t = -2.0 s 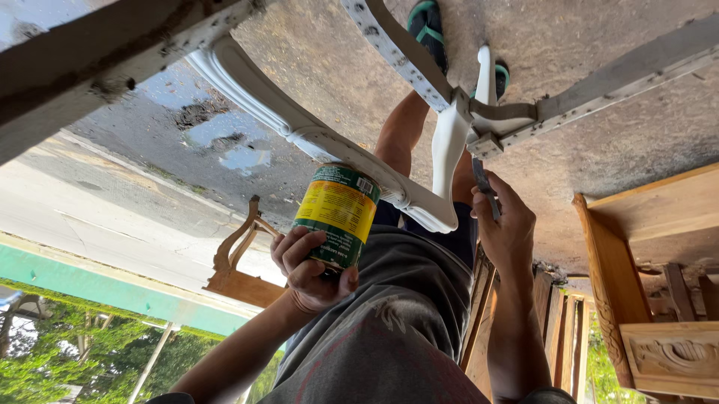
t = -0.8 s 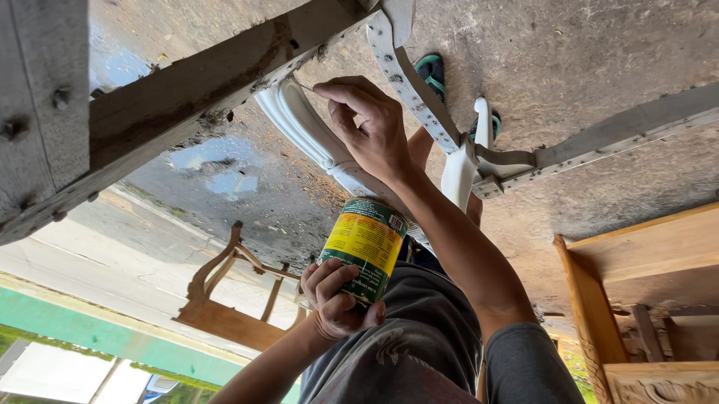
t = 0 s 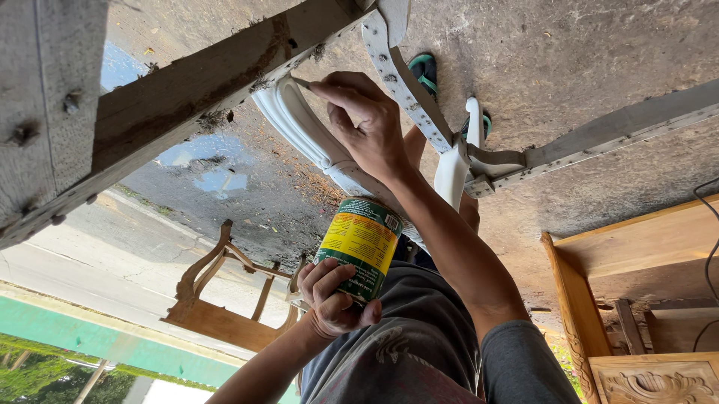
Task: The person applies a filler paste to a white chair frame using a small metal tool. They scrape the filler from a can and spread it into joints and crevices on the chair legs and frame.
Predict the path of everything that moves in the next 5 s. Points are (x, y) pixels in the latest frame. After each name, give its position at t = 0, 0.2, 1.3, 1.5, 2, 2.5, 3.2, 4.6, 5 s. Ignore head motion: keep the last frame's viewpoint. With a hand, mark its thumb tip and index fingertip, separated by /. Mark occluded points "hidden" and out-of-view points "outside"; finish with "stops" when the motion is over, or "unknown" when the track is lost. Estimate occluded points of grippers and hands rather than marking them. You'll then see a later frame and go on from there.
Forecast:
green and yellow filler can: (358, 247) (360, 248) (360, 249) (360, 250) (360, 252) (359, 252) (353, 253) (364, 223) (462, 363)
small metal knife: (306, 84) (303, 85) (302, 83) (299, 83) (302, 83) (306, 79) (305, 90) (462, 301) (441, 334)
left hand: (378, 306)/(349, 297) (378, 305)/(349, 296) (377, 307)/(348, 300) (378, 308)/(349, 301) (378, 311)/(349, 303) (378, 309)/(347, 303) (377, 306)/(350, 301) (377, 235)/(348, 207) (464, 374)/(467, 356)
right hand: (330, 106)/(314, 92) (328, 105)/(315, 92) (331, 104)/(311, 89) (329, 101)/(309, 88) (329, 98)/(311, 87) (332, 98)/(314, 87) (324, 90)/(306, 83) (438, 300)/(469, 289) (425, 345)/(480, 368)

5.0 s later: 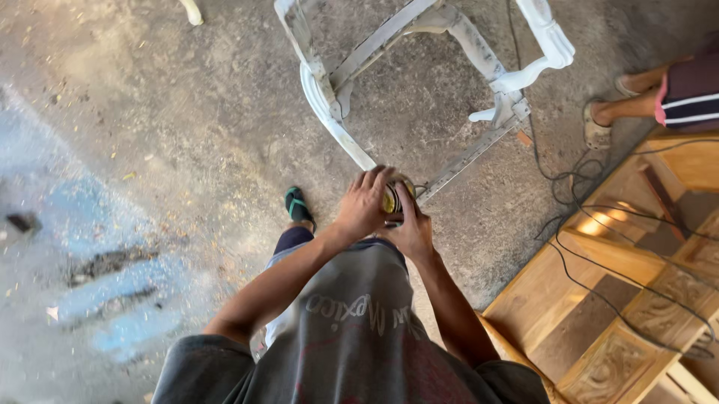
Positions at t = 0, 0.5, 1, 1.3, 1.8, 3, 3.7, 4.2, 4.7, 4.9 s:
green and yellow filler can: (394, 200) (351, 210) (332, 237) (325, 263) (345, 278) (368, 219) (335, 192) (318, 197) (317, 181) (318, 184)
round gold can lid: (397, 196) (355, 208) (336, 238) (332, 272) (354, 286) (372, 215) (332, 186) (313, 193) (314, 180) (315, 183)
small metal knife: (380, 211) (368, 235) (328, 266) (323, 295) (342, 311) (386, 238) (347, 184) (324, 188) (363, 155) (400, 164)
white chair frame: (416, 84) (416, 84) (416, 84) outside (353, 21) (262, 135) stops
left hand: (400, 217)/(391, 165) (300, 127)/(304, 140) (324, 106)/(300, 107) (325, 89)/(303, 86) (301, 43)/(288, 33) (333, 210)/(337, 189) (309, 228)/(304, 204) (316, 212)/(310, 181) (317, 194)/(307, 171) (316, 195)/(307, 172)
right hand: (372, 227)/(402, 183) (332, 227)/(383, 211) (310, 238)/(356, 254) (307, 263)/(343, 291) (328, 281)/(368, 305) (351, 239)/(395, 218) (325, 202)/(350, 177) (313, 206)/(322, 179) (358, 157)/(362, 156) (391, 166)/(403, 168)

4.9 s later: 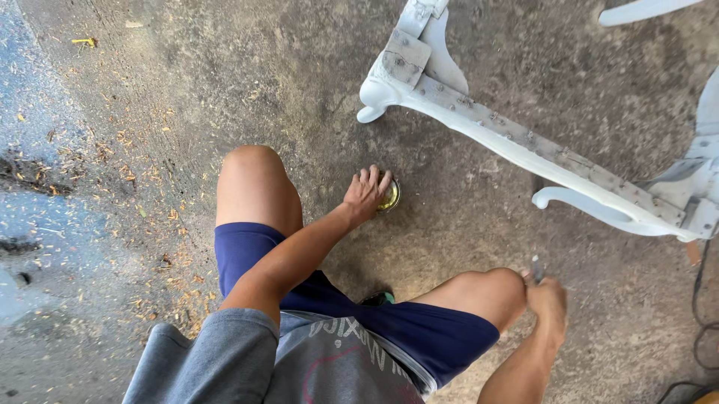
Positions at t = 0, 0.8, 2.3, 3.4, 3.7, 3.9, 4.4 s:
green and yellow filler can: (385, 193) (350, 182) (354, 185) (337, 162) stops
round gold can lid: (388, 192) hidden hidden (310, 124) stops
small metal knife: (537, 270) (530, 229) hidden (348, 193) (346, 186) (353, 191) (346, 159)
left hand: (373, 209)/(389, 168) (377, 188)/(376, 162) (366, 198)/(373, 169) (327, 150)/(320, 106) (327, 149)/(316, 105) (330, 143)/(314, 103) (333, 142)/(312, 103)
right hand: (523, 264)/(533, 278) (516, 223)/(518, 239) (457, 238)/(485, 230) (356, 210)/(350, 193) (350, 199)/(353, 194) (358, 206)/(356, 188) (355, 170)/(356, 163)

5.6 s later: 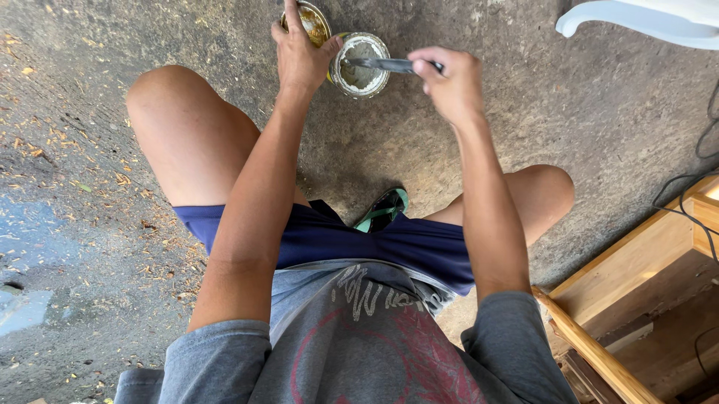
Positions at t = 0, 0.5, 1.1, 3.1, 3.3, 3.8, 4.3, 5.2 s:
round gold can lid: (308, 25) (364, 59) (406, 102) stops
small metal knife: (392, 65) (463, 119) outside hidden hidden outside outside outside
left hand: (338, 41)/outside (359, 80)/(347, 5) (441, 121)/(450, 82) (492, 37)/(489, 20) (480, 38)/(478, 23) (500, 39)/(485, 23) (490, 44)/(490, 23) (509, 49)/(503, 37)
right hand: (418, 68)/(412, 60) (499, 131)/(494, 119) (685, 148)/(677, 140) outside outside outside outside outside

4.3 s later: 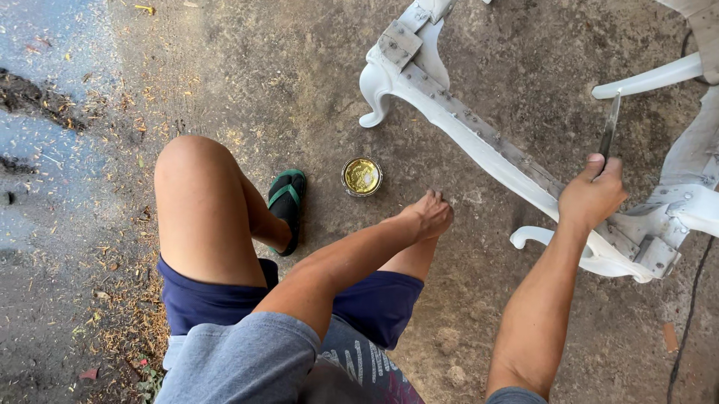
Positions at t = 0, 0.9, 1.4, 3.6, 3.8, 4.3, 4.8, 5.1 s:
small metal knife: (608, 132) (604, 127) (600, 120) hidden (600, 149) (624, 185) (534, 197) (486, 229)
white chair frame: (567, 123) (567, 123) (567, 123) (567, 123) (567, 123) (589, 104) (581, 101) (565, 110)
left hand: (432, 224)/(436, 215) (443, 232)/(442, 227) (450, 229)/(445, 224) (477, 282)/(492, 287) (471, 241)/(483, 248) (452, 180)/(459, 179) (442, 216)/(459, 207) (425, 198)/(448, 208)
right hand: (596, 161)/(593, 164) (593, 156)/(591, 161) (590, 154)/(587, 160) (547, 155)/(547, 160) (584, 181)/(584, 187) (612, 204)/(605, 216) (510, 210)/(507, 213) (454, 233)/(457, 235)

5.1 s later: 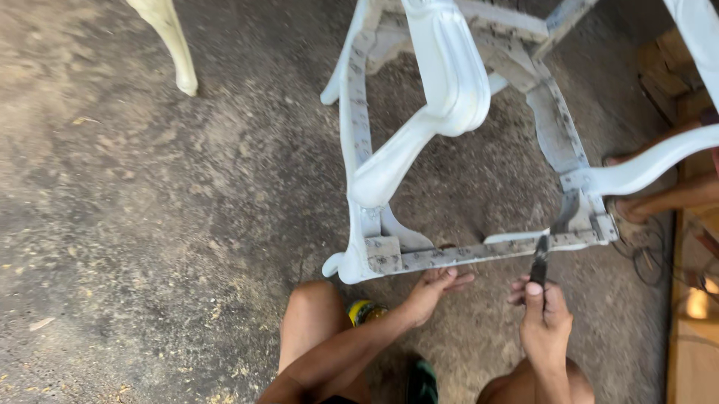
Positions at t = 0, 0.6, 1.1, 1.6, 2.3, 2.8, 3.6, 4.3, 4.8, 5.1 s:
small metal knife: (540, 260) (506, 278) (529, 277) (559, 275) (593, 198) (614, 159) (657, 129) (467, 217) (465, 215) (451, 196)
white chair frame: (472, 140) (504, 148) (499, 161) (527, 170) (563, 121) (554, 113) (521, 103) (529, 107) stops
left hand: (453, 271)/(458, 256) (453, 265)/(444, 248) (456, 282)/(445, 250) (490, 271)/(475, 244) (542, 220)/(544, 205) (546, 212)/(536, 185) (406, 243)/(398, 234) (414, 239)/(396, 235) (410, 239)/(391, 229) (410, 239)/(392, 230)
right hand: (530, 282)/(522, 279) (510, 290)/(494, 289) (529, 291)/(514, 292) (554, 286)/(540, 282) (596, 213)/(589, 212) (608, 180)/(606, 172) (635, 155)/(654, 131) (484, 227)/(483, 204) (474, 232)/(467, 214) (473, 224)/(465, 206)

